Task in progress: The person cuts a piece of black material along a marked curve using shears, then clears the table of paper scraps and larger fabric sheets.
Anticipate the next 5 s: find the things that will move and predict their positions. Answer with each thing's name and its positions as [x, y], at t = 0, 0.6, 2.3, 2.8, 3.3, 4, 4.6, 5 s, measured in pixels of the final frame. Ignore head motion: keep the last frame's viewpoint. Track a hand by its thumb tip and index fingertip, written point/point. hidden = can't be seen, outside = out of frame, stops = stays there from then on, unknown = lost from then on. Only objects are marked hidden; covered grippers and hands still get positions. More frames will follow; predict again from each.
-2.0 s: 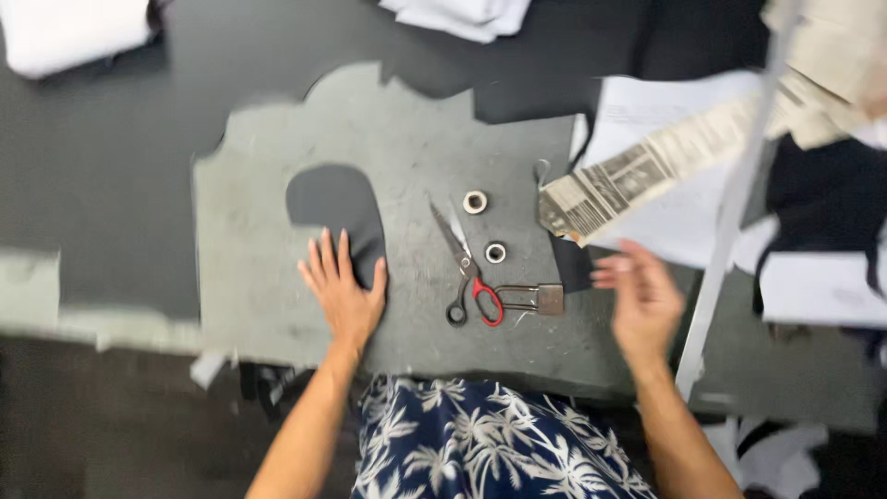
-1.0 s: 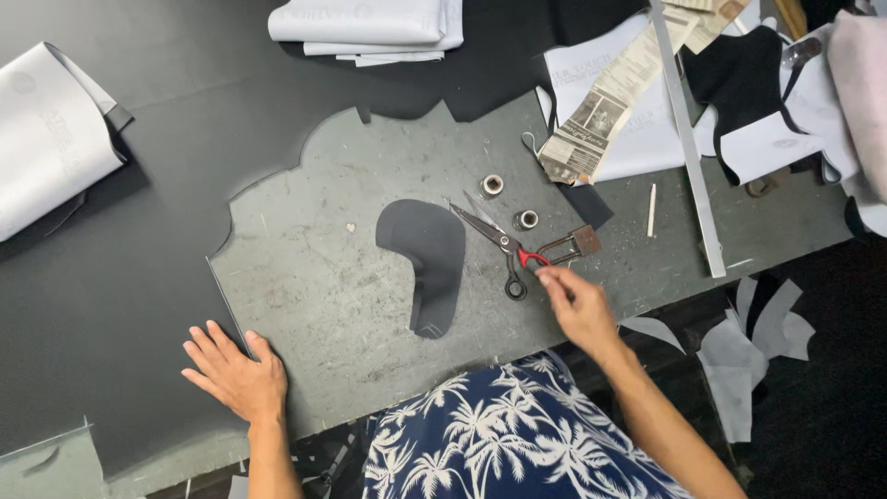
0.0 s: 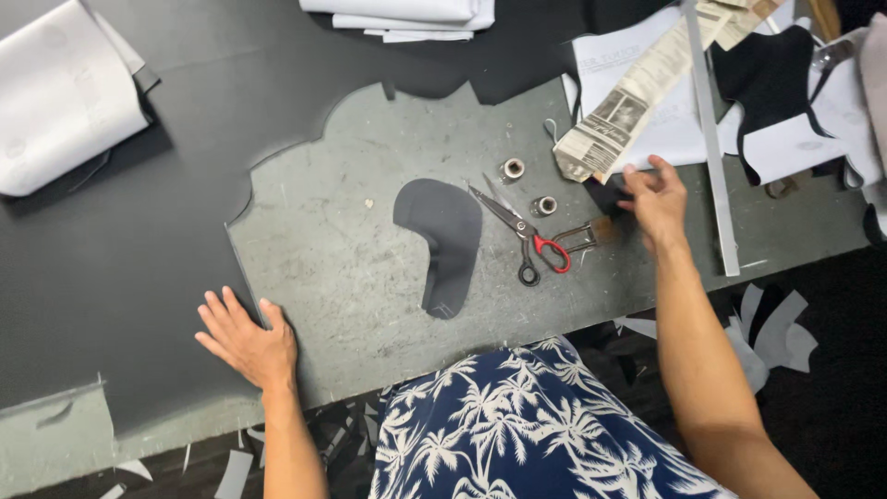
long metal ruler: [707, 118] [698, 95] [678, 59] stops
large black leather sheet: [243, 69] [243, 69] outside [507, 4] outside outside outside outside
left hand: [266, 301]/[223, 287] [324, 259]/[288, 242] [503, 113]/[498, 99] [510, 121]/[506, 106] [513, 103]/[513, 84] outside outside/[565, 15] outside
right hand: [628, 172]/[647, 158] [712, 219]/[732, 193] unknown

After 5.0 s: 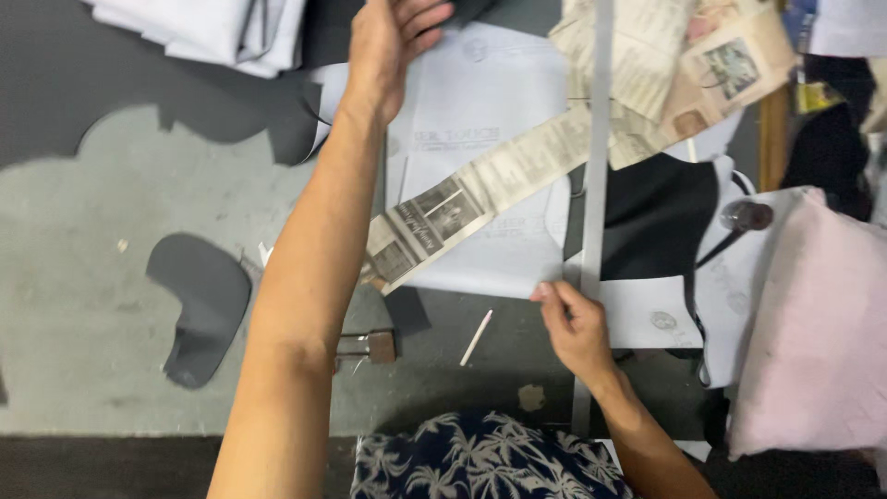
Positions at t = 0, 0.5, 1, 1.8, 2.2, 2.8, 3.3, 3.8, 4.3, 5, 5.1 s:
long metal ruler: [599, 159] [599, 159] [599, 159] [599, 159] [608, 183] [577, 178] [585, 181] [568, 167] [559, 170] [537, 198] [536, 203]
folded white-backed leather sheet: [478, 173] [489, 188] [489, 202] [450, 326] [454, 332] [453, 347] stops
large black leather sheet: [180, 83] [247, 235] stops
left hand: outside/[430, 5] [349, 250]/[342, 228] [355, 330]/[347, 308] [390, 371]/[373, 316] [400, 361]/[390, 323] [402, 372]/[401, 340] [410, 369]/[408, 339] [414, 368]/[412, 338] stops
right hand: [543, 289]/[534, 299] [520, 299]/[518, 278] [495, 287]/[477, 261] [517, 409]/[514, 379] [578, 357]/[607, 329] [546, 340]/[567, 311] [546, 340]/[570, 305] [536, 334]/[558, 297] [522, 329]/[541, 291] [509, 335]/[530, 298] [510, 336]/[529, 300]

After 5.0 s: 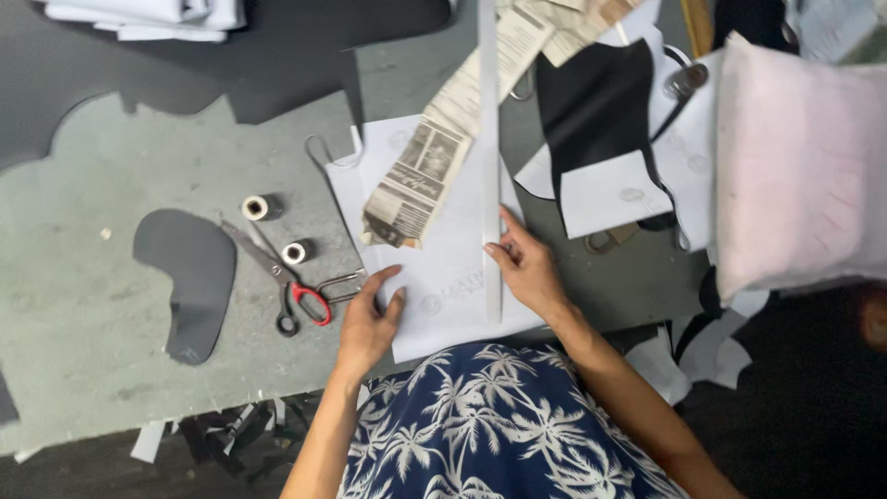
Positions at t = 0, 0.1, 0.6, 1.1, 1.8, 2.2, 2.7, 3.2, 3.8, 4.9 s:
long metal ruler: [489, 118] [489, 122] [487, 57] stops
black curved leather piece with white folded end: [599, 132] [599, 132] [599, 132] [688, 39] [492, 234] [487, 219] stops
white rounded pattern piece: hidden hidden hidden hidden [613, 46] [613, 46] [604, 55] outside [491, 255] outside
left hand: [404, 292]/[400, 267] [404, 295]/[401, 271] [403, 293]/[401, 268] [400, 296]/[399, 272] [402, 291]/[400, 268] [400, 292]/[397, 270] [400, 288]/[399, 266] [399, 290]/[396, 265] [399, 289]/[383, 266] outside
right hand: [490, 250]/[502, 210] [490, 249]/[501, 211] [599, 232]/[583, 198] outside/[871, 53] [507, 280]/[494, 250] [614, 71]/[622, 49] [627, 27]/[654, 26] outside [519, 220]/[512, 191] [362, 277]/[354, 238]

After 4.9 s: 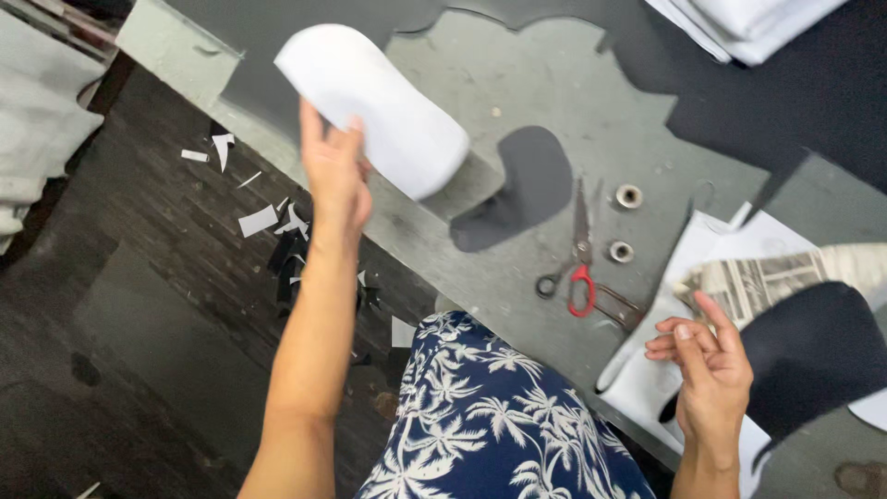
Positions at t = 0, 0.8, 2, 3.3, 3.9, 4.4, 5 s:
white rounded pattern piece: [371, 111] [285, 89] [291, 94] [298, 97] [295, 98] stops
left hand: [364, 128]/[318, 91] [304, 128]/[260, 103] [329, 139]/[283, 115] [325, 143]/[281, 111] [312, 136]/[265, 113] [313, 140]/[275, 113] [324, 142]/[272, 114]
right hand: [679, 328]/[693, 293] [547, 254]/[560, 230] [595, 286]/[607, 264] [592, 299]/[603, 277] [607, 289]/[619, 268] stops

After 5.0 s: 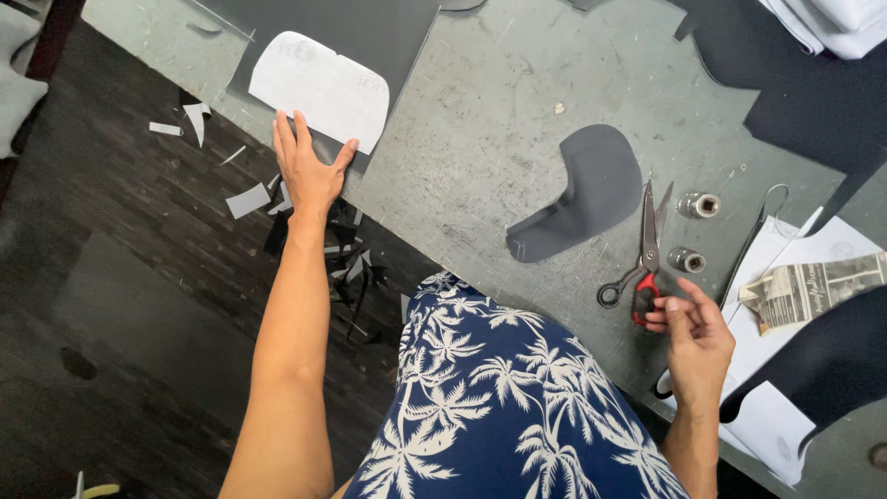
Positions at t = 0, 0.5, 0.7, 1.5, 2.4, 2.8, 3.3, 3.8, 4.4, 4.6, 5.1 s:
left hand: [357, 142]/[294, 111] [355, 146]/[297, 111] [349, 148]/[292, 113] [575, 175]/[583, 112] [715, 276]/[746, 245] [718, 275]/[744, 246] [719, 276]/[742, 246] [722, 276]/[746, 247] [710, 275]/[746, 246] stops
right hand: [672, 302]/[679, 280] [684, 302]/[691, 281] [701, 308]/[713, 288] [880, 432]/outside [698, 344]/[728, 308] [696, 346]/[728, 316] [692, 351]/[734, 334] stops

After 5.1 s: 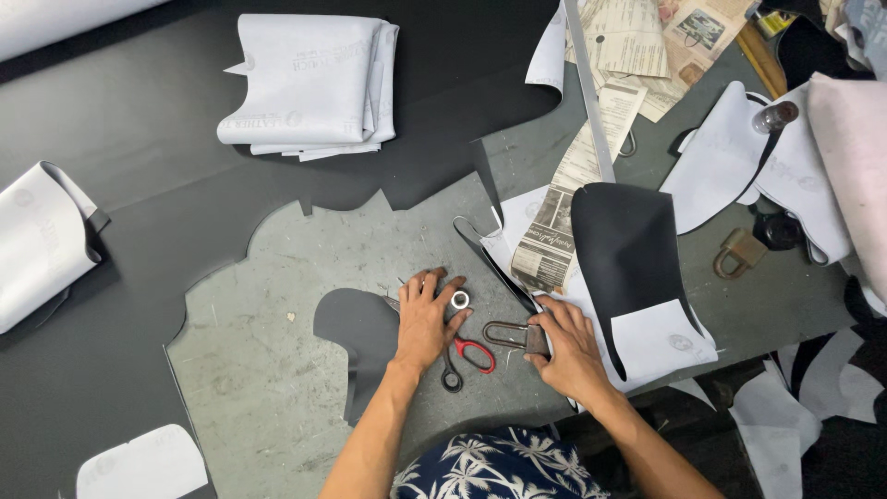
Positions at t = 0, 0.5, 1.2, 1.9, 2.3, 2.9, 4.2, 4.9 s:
long-shackle padlock: [518, 337] [517, 337] [523, 344] [417, 418] [313, 462] [141, 475] [119, 487] [117, 488]
chrome socket: hidden hidden hidden [290, 376] hidden hidden outside outside
chrome socket: [459, 299] [459, 299] [470, 290] [298, 369] [148, 467] outside [131, 482] [116, 493]
left hand: [469, 314]/[463, 279] [468, 314]/[462, 278] [476, 315]/[476, 278] [307, 387]/[293, 359] [157, 478]/[136, 463] outside outside/[83, 478] [108, 476]/[89, 468]
right hand: [527, 360]/[530, 324] [525, 361]/[528, 325] [526, 370]/[533, 337] [405, 447]/[421, 416] [307, 490]/[310, 457] [152, 494]/[129, 469] [142, 494]/[114, 478] outside/[104, 479]

